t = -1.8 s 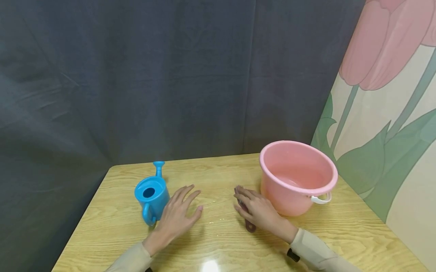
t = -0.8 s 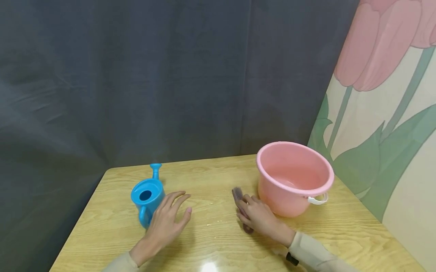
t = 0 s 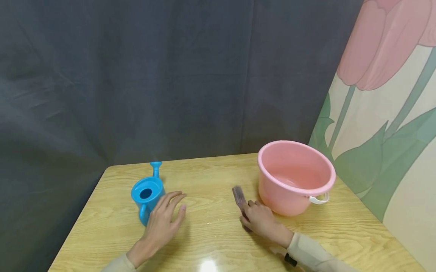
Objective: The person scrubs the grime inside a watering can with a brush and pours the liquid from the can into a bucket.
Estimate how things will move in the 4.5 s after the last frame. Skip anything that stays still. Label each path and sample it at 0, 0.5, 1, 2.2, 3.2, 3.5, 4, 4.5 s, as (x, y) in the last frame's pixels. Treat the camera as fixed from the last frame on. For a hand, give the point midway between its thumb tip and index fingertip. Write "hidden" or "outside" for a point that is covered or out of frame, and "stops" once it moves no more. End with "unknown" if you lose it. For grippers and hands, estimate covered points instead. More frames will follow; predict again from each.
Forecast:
left hand: (190, 201) (179, 199) (174, 200) (151, 204) (149, 209) stops
right hand: (249, 216) (251, 217) (251, 218) (250, 219) (251, 223) (252, 220) (252, 216) (254, 208)

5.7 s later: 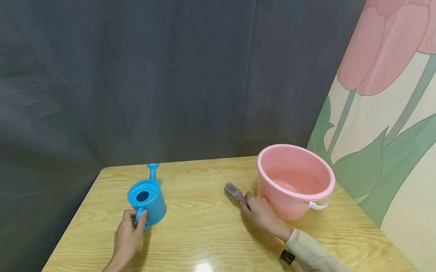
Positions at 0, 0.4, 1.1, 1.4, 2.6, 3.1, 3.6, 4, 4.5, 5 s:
blue watering can: (148, 201) (148, 201) (148, 201) (148, 201) (161, 197) (166, 195) (171, 194) (175, 192) (180, 194) (186, 191)
left hand: (147, 213) (147, 212) (147, 213) (149, 214) (154, 204) (158, 202) (163, 200) (168, 198) (174, 201) (180, 202)
right hand: (249, 204) (247, 204) (244, 203) (244, 204) (242, 204) (242, 203) (243, 202) (243, 200) (243, 199) (245, 196)

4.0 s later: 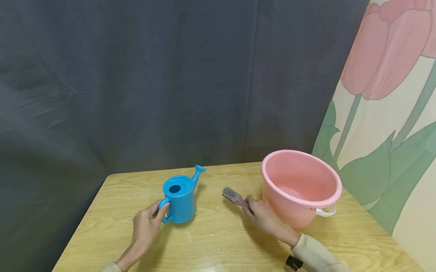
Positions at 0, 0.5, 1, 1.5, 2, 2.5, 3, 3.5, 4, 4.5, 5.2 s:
blue watering can: (180, 198) (185, 200) (191, 197) (197, 196) (199, 197) (206, 196) (207, 196) (208, 197) stops
purple scrub brush: (242, 202) (241, 200) (244, 200) (244, 201) (239, 196) (238, 192) (232, 192) (229, 193) (230, 195) (229, 193) (229, 190)
left hand: (173, 204) (179, 207) (185, 208) (191, 206) (192, 206) (201, 204) (203, 203) (204, 205) (207, 204) stops
right hand: (248, 206) (248, 205) (250, 202) (250, 204) (247, 201) (245, 197) (240, 196) (238, 195) stops

